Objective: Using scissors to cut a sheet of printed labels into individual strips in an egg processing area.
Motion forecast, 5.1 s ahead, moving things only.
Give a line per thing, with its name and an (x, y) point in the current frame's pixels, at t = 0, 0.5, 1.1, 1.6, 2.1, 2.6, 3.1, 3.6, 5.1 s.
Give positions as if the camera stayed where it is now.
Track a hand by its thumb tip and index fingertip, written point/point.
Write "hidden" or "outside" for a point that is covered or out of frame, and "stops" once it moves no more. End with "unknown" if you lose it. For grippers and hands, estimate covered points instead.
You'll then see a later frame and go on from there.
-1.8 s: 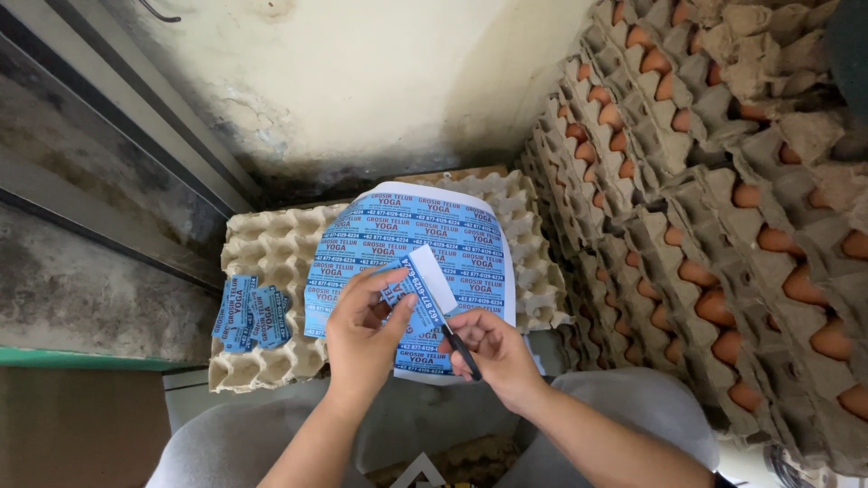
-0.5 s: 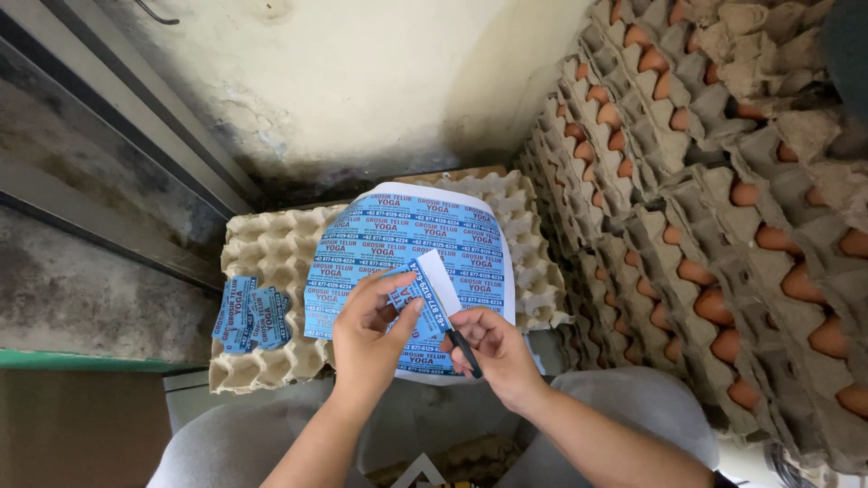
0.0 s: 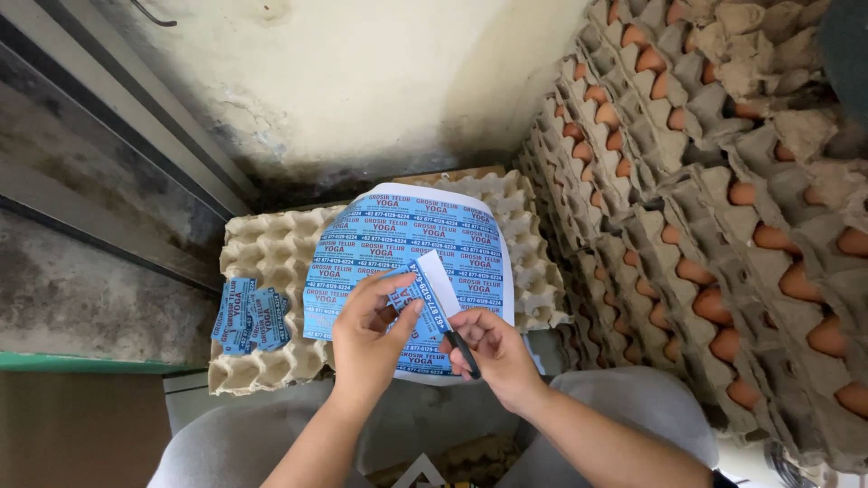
small blue label: (418, 302) (419, 304) (425, 307) (425, 306) (428, 307) (429, 309) (430, 309) (428, 311) (421, 331)
white paper strip: (441, 283) (443, 284) (448, 288) (449, 287) (452, 290) (454, 291) (454, 291) (451, 293) (445, 301)
left hand: (417, 305)/(411, 279) (420, 308)/(414, 281) (426, 312)/(422, 285) (426, 310)/(423, 285) (430, 313)/(429, 288) (432, 313)/(431, 288) (432, 315)/(430, 288) (428, 317)/(427, 290) (419, 333)/(421, 309)
right hand: (450, 351)/(450, 325) (447, 351)/(452, 327) (453, 347)/(457, 325) (452, 349)/(457, 324) (456, 349)/(458, 326) (453, 347)/(462, 332) (458, 347)/(457, 327) (449, 349)/(457, 330) (447, 367)/(456, 346)

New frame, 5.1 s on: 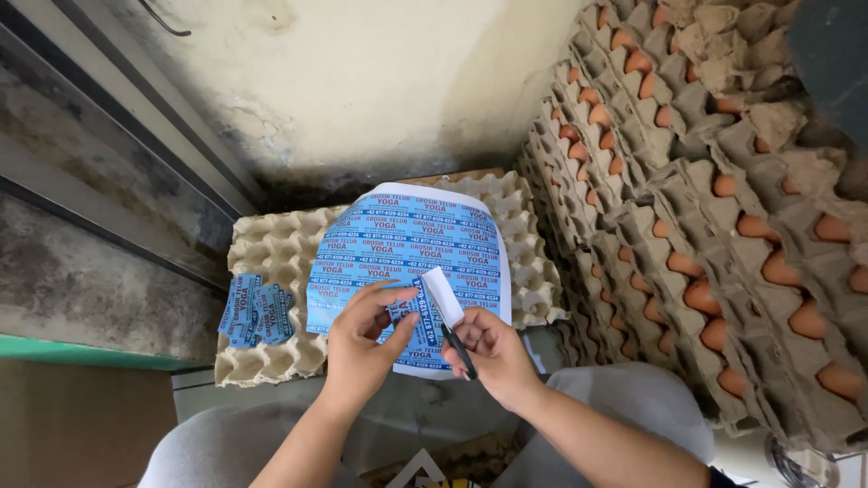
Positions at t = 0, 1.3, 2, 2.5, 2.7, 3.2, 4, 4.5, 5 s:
black-handled scissors: (454, 343) (450, 349) (445, 346) (479, 270) (499, 253) (456, 250) (443, 341) (475, 304) (518, 264)
small blue label: (414, 314) (293, 279) (251, 298) (243, 304) stops
white paper strip: (442, 296) (452, 260) (452, 260) (452, 260) (452, 260) (443, 254) hidden hidden hidden
left hand: (413, 317)/(415, 295) (296, 283)/(283, 248) (251, 310)/(263, 299) (292, 295)/(284, 282) (326, 306)/(322, 305) (398, 378)/(387, 368) (404, 372)/(390, 366) (428, 349)/(412, 351) (411, 319)/(377, 324)
right hand: (441, 353)/(450, 334) (447, 365)/(444, 338) (448, 365)/(444, 336) (482, 287)/(482, 251) (496, 262)/(498, 230) (456, 262)/(457, 235) (446, 360)/(439, 331) (479, 324)/(477, 297) (503, 257)/(511, 249)

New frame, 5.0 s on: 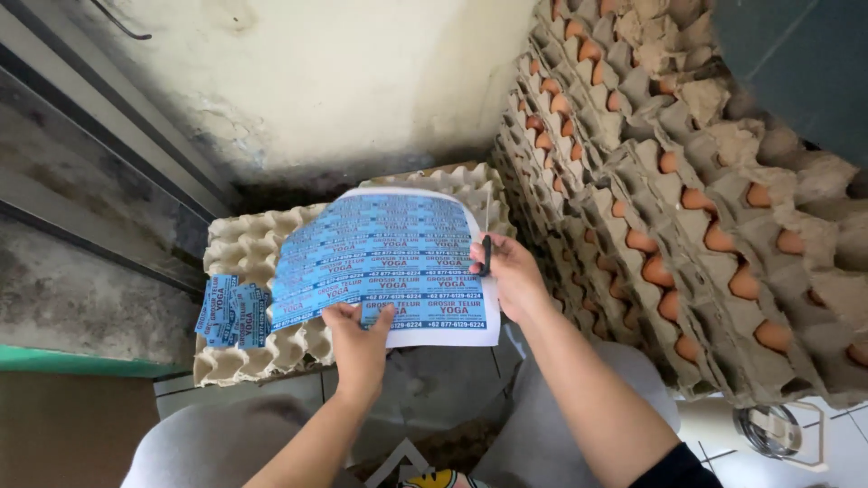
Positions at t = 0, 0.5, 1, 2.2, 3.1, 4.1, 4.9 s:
black-handled scissors: (486, 251) (466, 237) (463, 234) (445, 338) stops
large sheet of blue labels: (389, 266) (393, 258) (357, 242) (368, 227) (374, 238) (380, 243) (384, 243)
left hand: (382, 308)/(349, 315) (407, 312)/(397, 273) (393, 293)/(381, 264) (393, 271)/(375, 231) (399, 279)/(378, 239) (404, 284)/(384, 243) (406, 289)/(389, 248)
right hand: (469, 244)/(478, 237) (461, 257)/(464, 221) (456, 250)/(468, 219) (436, 338)/(441, 326) stops

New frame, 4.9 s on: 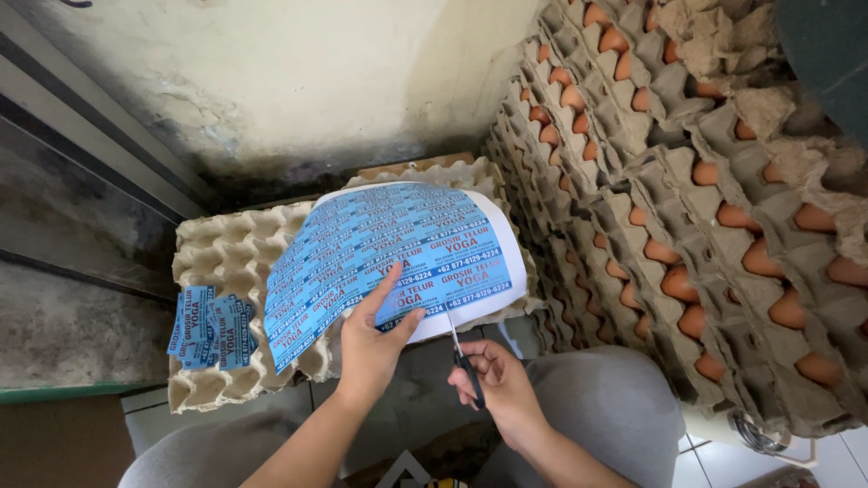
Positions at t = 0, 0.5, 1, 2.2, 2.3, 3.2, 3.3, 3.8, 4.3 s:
large sheet of blue labels: (392, 260) (393, 266) (396, 271) (396, 274) stops
left hand: (420, 313)/(398, 266) (422, 315)/(400, 267) (427, 320)/(407, 273) (429, 325)/(410, 276) (428, 324)/(410, 277) (433, 329)/(414, 282) stops

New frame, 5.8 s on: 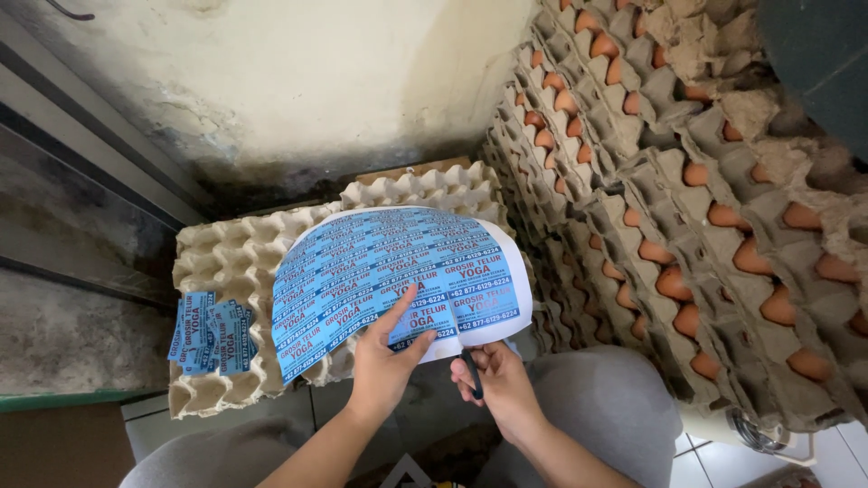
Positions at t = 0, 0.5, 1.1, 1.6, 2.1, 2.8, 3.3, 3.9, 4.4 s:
black-handled scissors: (469, 361) (462, 369) (507, 395) (523, 329) (495, 312) (488, 323) (483, 321) stops
large sheet of blue labels: (397, 279) (392, 275) (383, 277) (373, 280) (366, 270) (371, 268) (369, 271) stops
left hand: (431, 334)/(413, 287) (424, 326)/(406, 281) (403, 312)/(396, 279) (401, 323)/(384, 281) (398, 323)/(391, 291) (399, 335)/(390, 286) stops
right hand: (451, 358)/(453, 349) (449, 372)/(455, 351) (518, 420)/(502, 381) (546, 353)/(516, 320) (516, 313)/(487, 305) (506, 331)/(483, 314) (500, 325)/(475, 317) stops

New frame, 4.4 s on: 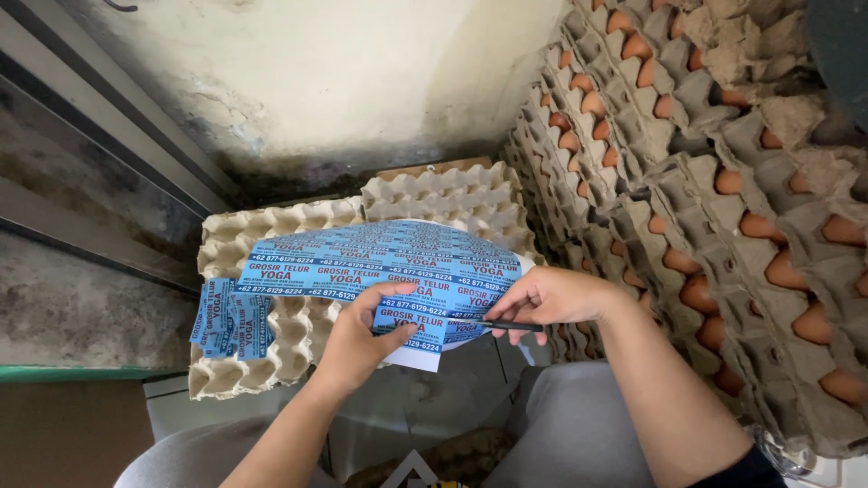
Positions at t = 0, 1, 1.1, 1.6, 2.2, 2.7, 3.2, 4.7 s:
right hand: (512, 325)/(486, 321) (507, 327)/(484, 320) (506, 328)/(483, 318) (503, 337)/(482, 315) (503, 339)/(481, 317) (502, 337)/(482, 318) (499, 343)/(479, 322) (493, 342)/(475, 321)

